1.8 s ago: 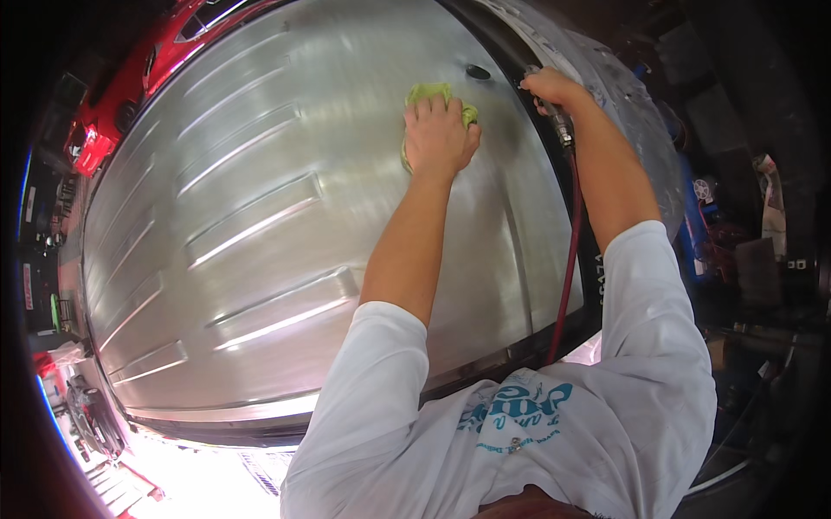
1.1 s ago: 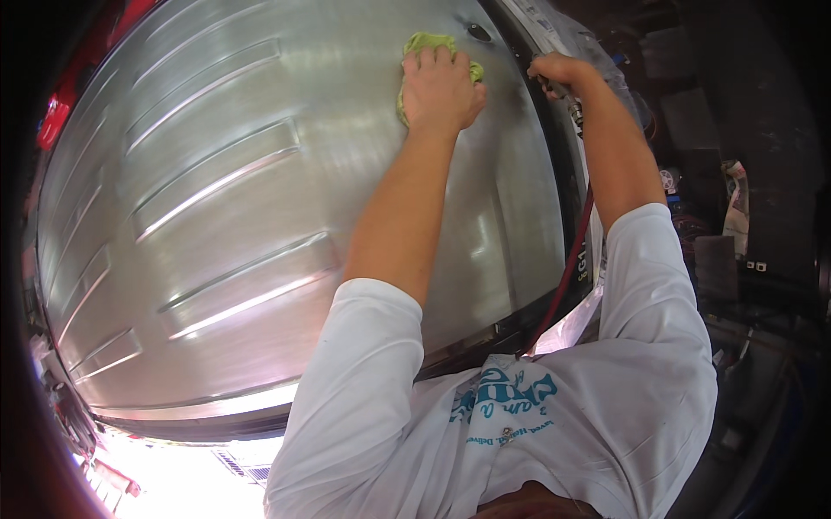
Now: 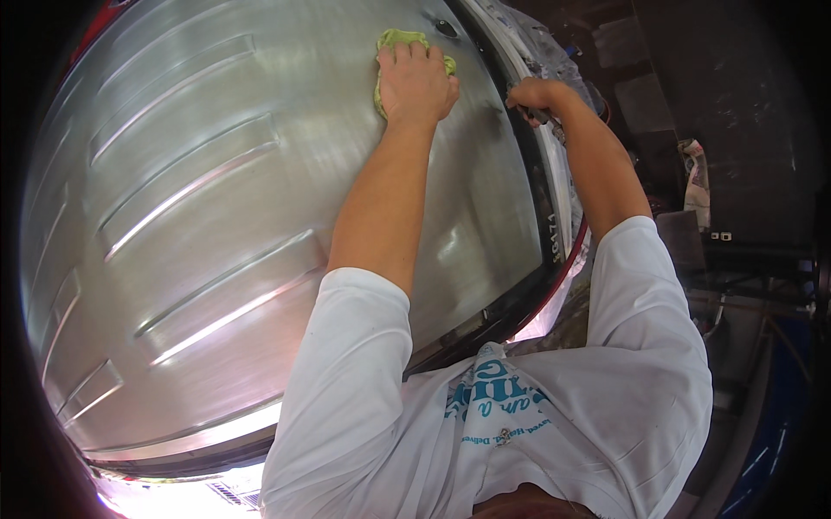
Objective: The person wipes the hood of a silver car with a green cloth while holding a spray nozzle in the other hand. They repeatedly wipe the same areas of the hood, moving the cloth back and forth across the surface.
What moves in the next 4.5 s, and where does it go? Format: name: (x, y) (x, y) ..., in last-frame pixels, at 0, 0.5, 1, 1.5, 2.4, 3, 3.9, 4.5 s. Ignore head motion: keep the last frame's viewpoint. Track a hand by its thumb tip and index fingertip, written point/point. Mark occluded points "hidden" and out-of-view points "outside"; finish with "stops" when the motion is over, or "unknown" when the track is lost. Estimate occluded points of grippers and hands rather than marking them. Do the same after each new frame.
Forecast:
metal spray nozzle with red hose: (535, 113) (539, 131) (548, 149) (554, 162) (562, 193) (564, 210) (570, 250) (559, 259)
right hand: (511, 104)/(519, 109) (516, 124)/(525, 129) (521, 141)/(532, 147) (525, 155)/(536, 161) (536, 186)/(545, 190) (538, 203)/(549, 209) (544, 246)/(554, 250) (551, 271)/(558, 272)

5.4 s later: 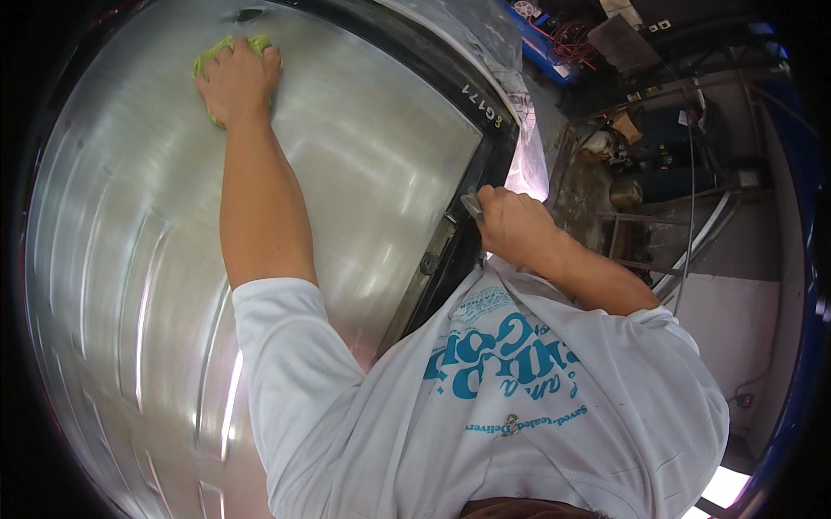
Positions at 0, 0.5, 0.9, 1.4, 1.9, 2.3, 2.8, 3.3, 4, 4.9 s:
green cloth: (229, 62) (336, 52) (441, 108) (414, 87) (428, 151) (428, 151) (427, 148) (429, 147) (434, 145) (485, 163)
metal spray nozzle with red hose: (475, 206) (472, 204) (499, 190) (504, 193) (483, 187) (499, 178) (461, 258) (443, 256) (481, 205) (541, 217)
left hand: (266, 51)/(240, 48) (354, 60)/(341, 44) (457, 130)/(452, 111) (402, 57)/(413, 67) (437, 194)/(445, 163) (442, 194)/(450, 163) (443, 192)/(451, 161) (440, 191)/(450, 158) (448, 187)/(454, 155) (493, 199)/(503, 174)
right hand: (491, 219)/(494, 210) (489, 217)/(491, 209) (509, 208)/(511, 200) (511, 209)/(514, 203) (494, 207)/(496, 200) (506, 190)/(509, 194) (487, 265)/(485, 256) (469, 264)/(470, 251) (500, 223)/(499, 214) (542, 224)/(541, 223)

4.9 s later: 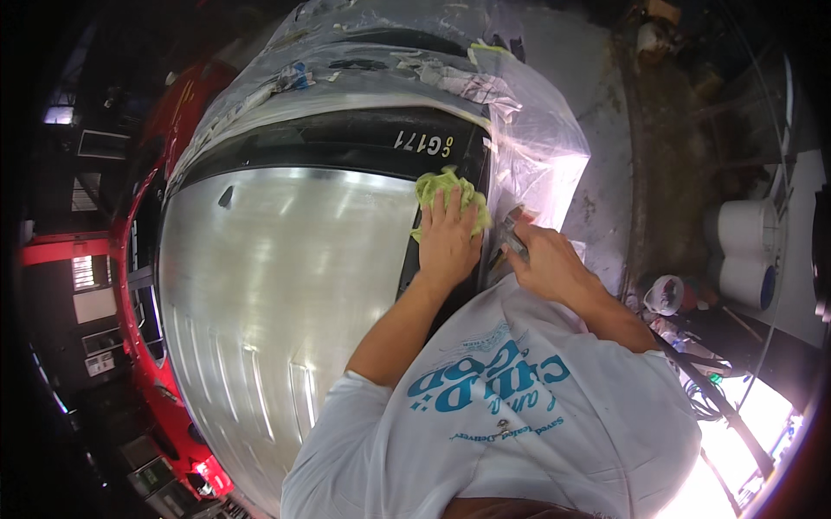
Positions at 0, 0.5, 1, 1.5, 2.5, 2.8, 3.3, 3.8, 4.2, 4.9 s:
green cloth: (449, 201) (467, 148) (398, 90) (434, 206) (366, 229) (415, 233) (413, 174) (277, 179) (404, 182) (295, 171)
metal spray nozzle with red hose: (513, 240) (527, 239) (528, 230) (530, 239) (520, 257) (497, 247) (470, 220) (454, 203) (409, 188) (400, 149)
left hand: (476, 230)/(473, 201) (481, 180)/(486, 155) (350, 74)/(400, 49) (368, 186)/(372, 173) (354, 231)/(349, 210) (459, 251)/(435, 220) (423, 194)/(407, 172) (274, 185)/(261, 171) (406, 204)/(395, 169) (310, 166)/(290, 156)
right hand: (511, 251)/(519, 244) (526, 245)/(530, 239) (519, 232)/(524, 227) (520, 243)/(527, 240) (508, 265)/(516, 264) (486, 254)/(504, 260) (456, 225)/(480, 232) (438, 205)/(461, 215) (389, 191)/(411, 196) (385, 156)/(405, 161)

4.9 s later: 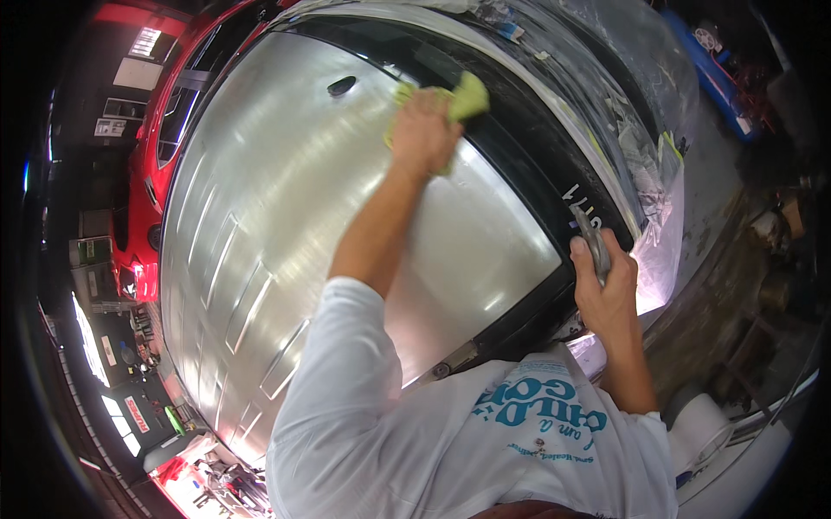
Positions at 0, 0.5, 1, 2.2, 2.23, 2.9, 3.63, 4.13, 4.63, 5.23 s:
green cloth: (439, 114) (316, 218) (280, 212) (281, 219) (282, 220) (285, 221) (288, 218) (287, 218) (284, 213) (277, 217)
metal spray nozzle with red hose: (592, 243) (490, 89) (414, 58) (422, 64) (427, 65) (483, 102) (560, 175) (527, 155) (459, 85) (436, 75)
left hand: (459, 124)/(443, 95) (348, 209)/(331, 179) (339, 193)/(318, 167) (341, 187)/(320, 167) (341, 187)/(320, 167) (338, 183)/(319, 157) stops
right hand: (578, 241)/(583, 251) (389, 26)/(444, 54) (356, 43)/(389, 57) (374, 64)/(411, 71) (378, 67)/(414, 73) (431, 102)/(474, 111) (497, 164)/(545, 181) (466, 140)/(515, 156) (422, 87)/(445, 80) (409, 80)/(423, 64)

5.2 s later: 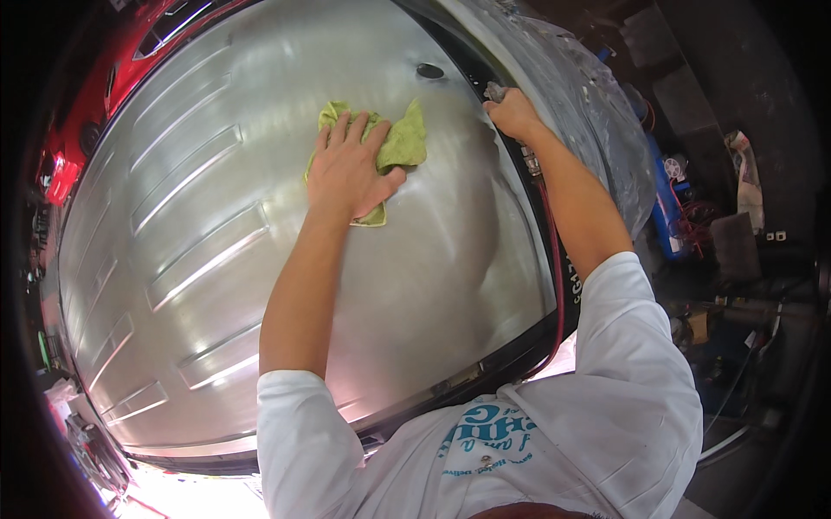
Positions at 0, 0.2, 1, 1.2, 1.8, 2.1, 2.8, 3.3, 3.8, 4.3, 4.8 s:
green cloth: (370, 153) (383, 150) (444, 120) (444, 120) (444, 120) (444, 120) (444, 120) (444, 120) (444, 120) (398, 135) (362, 153)
metal spray nozzle with red hose: (506, 114) (520, 131) (618, 279) (620, 280) (602, 307) (597, 304) (586, 302) (587, 304) (613, 298) (544, 56) (509, 73)
left hand: (395, 163)/(382, 124) (396, 144)/(381, 116) (479, 104)/(465, 83) (503, 123)/(505, 113) (450, 87)/(458, 86) (449, 87)/(457, 85) (449, 92)/(452, 81) (483, 120)/(486, 116) (377, 151)/(358, 111) (402, 163)/(379, 122) (409, 156)/(390, 118)
right hand: (486, 105)/(497, 98) (498, 114)/(506, 115) (616, 276)/(602, 267) (616, 275)/(604, 267) (597, 303)/(584, 298) (592, 299)/(579, 294) (582, 297)/(569, 293) (583, 300)/(570, 297) (616, 294)/(595, 294) (501, 22)/(514, 45) (470, 56)/(484, 66)

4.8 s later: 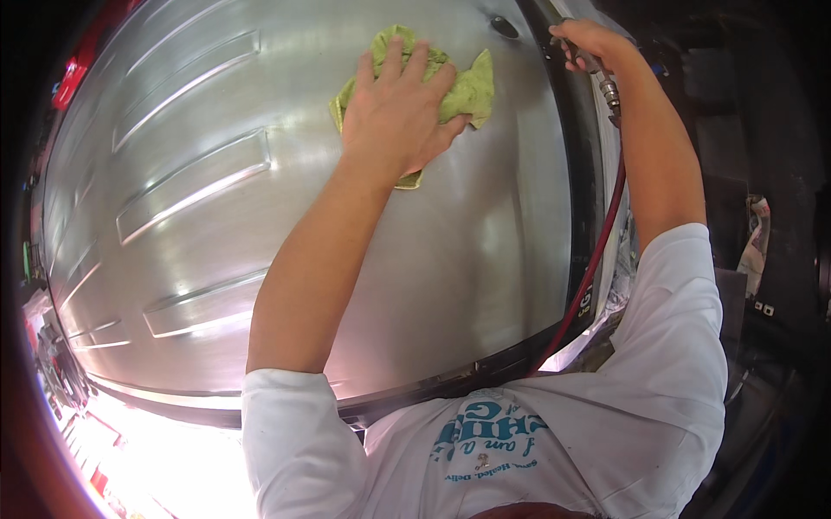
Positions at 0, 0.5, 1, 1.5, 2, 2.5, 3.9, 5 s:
green cloth: (415, 99) (424, 98) (424, 103) (421, 105) (422, 110) (426, 108) (420, 110) (436, 114)
metal spray nozzle with red hose: (587, 61) (588, 68) (602, 108) (614, 166) (615, 240) (617, 218) (596, 329) (554, 347)
right hand: (551, 27)/(562, 43) (545, 39)/(559, 54) (562, 84)/(575, 100) (572, 144)/(587, 159) (580, 219)/(595, 233) (577, 180)/(593, 203) (571, 310)/(581, 328) (542, 354)/(551, 357)

